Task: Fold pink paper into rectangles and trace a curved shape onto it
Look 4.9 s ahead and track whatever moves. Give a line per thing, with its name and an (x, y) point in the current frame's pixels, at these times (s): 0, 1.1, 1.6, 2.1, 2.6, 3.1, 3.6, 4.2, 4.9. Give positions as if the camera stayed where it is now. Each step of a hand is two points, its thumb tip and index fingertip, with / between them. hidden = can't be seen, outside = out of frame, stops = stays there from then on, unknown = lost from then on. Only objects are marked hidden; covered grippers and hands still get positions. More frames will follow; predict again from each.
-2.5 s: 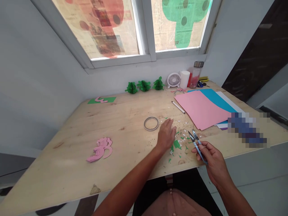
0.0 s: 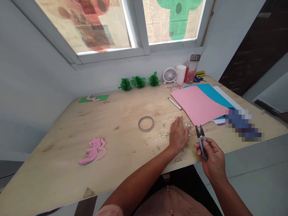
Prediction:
blue thread snips: (202, 142) (202, 142) (202, 142) (201, 142) (190, 127) hidden hidden (183, 130) (183, 130)
pile of green and white paper scraps: (177, 137) (180, 137) (181, 132) (177, 133) stops
thin tape roll: (146, 124) (146, 124) (146, 124) (146, 124) (146, 124) (145, 122) (165, 110) (170, 110) (170, 110)
pink paper sheet: (198, 104) (198, 104) (198, 104) (198, 104) (198, 104) (198, 104) (198, 104) (198, 104) (191, 100)
left hand: (187, 127)/(183, 117) (176, 168)/(177, 144) (173, 133)/(170, 121) (185, 118)/(184, 109) (169, 120)/(174, 122) (149, 129)/(151, 132) (167, 115)/(168, 118) (166, 119)/(168, 120) (112, 157)/(117, 155)
right hand: (202, 140)/(201, 140) (203, 142)/(201, 141) (203, 142)/(201, 141) (203, 141)/(200, 141) (190, 129)/(187, 125) (170, 131)/(167, 129) (173, 118)/(170, 117) (183, 110)/(183, 107) (185, 109)/(187, 108)

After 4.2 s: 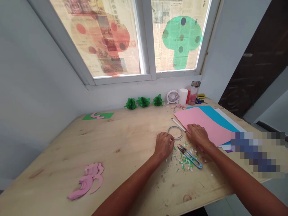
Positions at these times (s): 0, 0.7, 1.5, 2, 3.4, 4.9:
pink paper sheet: (203, 124) (195, 123) (199, 127) (160, 130) (131, 181) (123, 193)
bunch of curved pink paper cutouts: (88, 181) (88, 181) (91, 176) (92, 175) (81, 182) (51, 196)
left hand: (171, 142)/(174, 143) (113, 192)/(118, 189) (91, 187)/(87, 179) (90, 188)/(86, 180) (77, 198)/(83, 196) outside/(107, 215)
right hand: (188, 132)/(188, 128) (190, 131)/(192, 130) (198, 127)/(199, 129) (170, 147)/(169, 147) (152, 193)/(149, 198) (161, 201)/(153, 196)

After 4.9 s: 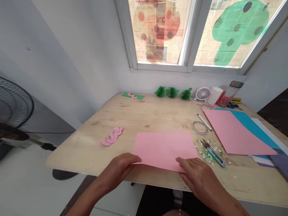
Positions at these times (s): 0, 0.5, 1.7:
pink paper sheet: (165, 150) (167, 160) (172, 164)
left hand: (134, 164)/(141, 164) (134, 160)/(135, 165) (137, 153)/(137, 149)
right hand: (184, 172)/(177, 166) (205, 172)/(197, 175) (202, 174)/(203, 184)

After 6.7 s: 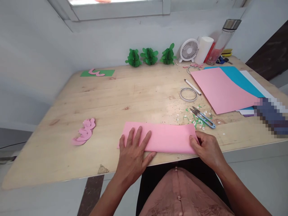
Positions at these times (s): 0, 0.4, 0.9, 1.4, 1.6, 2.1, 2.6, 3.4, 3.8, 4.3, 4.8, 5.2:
left hand: (151, 150)/(151, 132) (153, 152)/(151, 132) (150, 152)/(151, 133) (155, 154)/(150, 133) (157, 155)/(150, 133) (160, 160)/(153, 136) (144, 170)/(136, 146) (161, 168)/(162, 148) (172, 169)/(170, 147) (179, 165)/(180, 146) (179, 161)/(181, 144) (180, 163)/(181, 145)
right hand: (191, 137)/(202, 146) (194, 136)/(199, 142) (151, 160)/(144, 151) (159, 161)/(152, 150) (167, 164)/(159, 152) (174, 168)/(168, 155) (174, 168)/(168, 154) (176, 167)/(170, 155) (193, 154)/(188, 142) (204, 159)/(199, 144) (201, 161)/(195, 148) (197, 155)/(193, 155)

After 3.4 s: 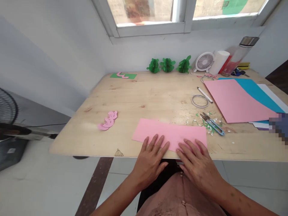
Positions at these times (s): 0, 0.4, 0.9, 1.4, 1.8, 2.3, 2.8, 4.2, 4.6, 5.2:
left hand: (168, 162)/(171, 144) (177, 165)/(178, 145) (184, 163)/(187, 145) (185, 159)/(188, 144) (186, 162)/(188, 145) (186, 162)/(189, 144) (185, 162)/(189, 145) (191, 163)/(188, 140) (190, 164)/(193, 142) (167, 167)/(169, 147)
right hand: (181, 163)/(177, 151) (199, 154)/(195, 142) (209, 160)/(206, 146) (207, 162)/(201, 151) (203, 156)/(199, 157) (207, 155)/(202, 158) (195, 162)/(190, 152) (204, 159)/(199, 147) (205, 162)/(198, 150) (206, 160)/(198, 150)

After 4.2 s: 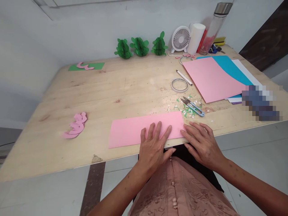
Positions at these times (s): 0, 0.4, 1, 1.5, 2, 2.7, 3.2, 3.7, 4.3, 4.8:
pink paper sheet: (148, 129) (148, 129) (148, 128) (147, 129) (145, 129) (137, 130) (133, 136) (115, 112) (119, 113) (137, 121)
left hand: (175, 149)/(171, 128) (175, 150)/(175, 130) (153, 159)/(152, 139) (144, 161)/(140, 141) (136, 156)/(135, 140) (115, 162)/(110, 147) (88, 168)/(96, 159) (54, 113)/(57, 109) (92, 136)/(98, 133) (109, 158)/(113, 148)
right hand: (187, 143)/(181, 133) (189, 145)/(181, 136) (189, 143)/(181, 136) (169, 151)/(164, 140) (169, 150)/(164, 140) (183, 141)/(178, 131) (175, 142)/(170, 129) (174, 139)/(171, 126) (171, 138)/(167, 126) (144, 139)/(135, 138)

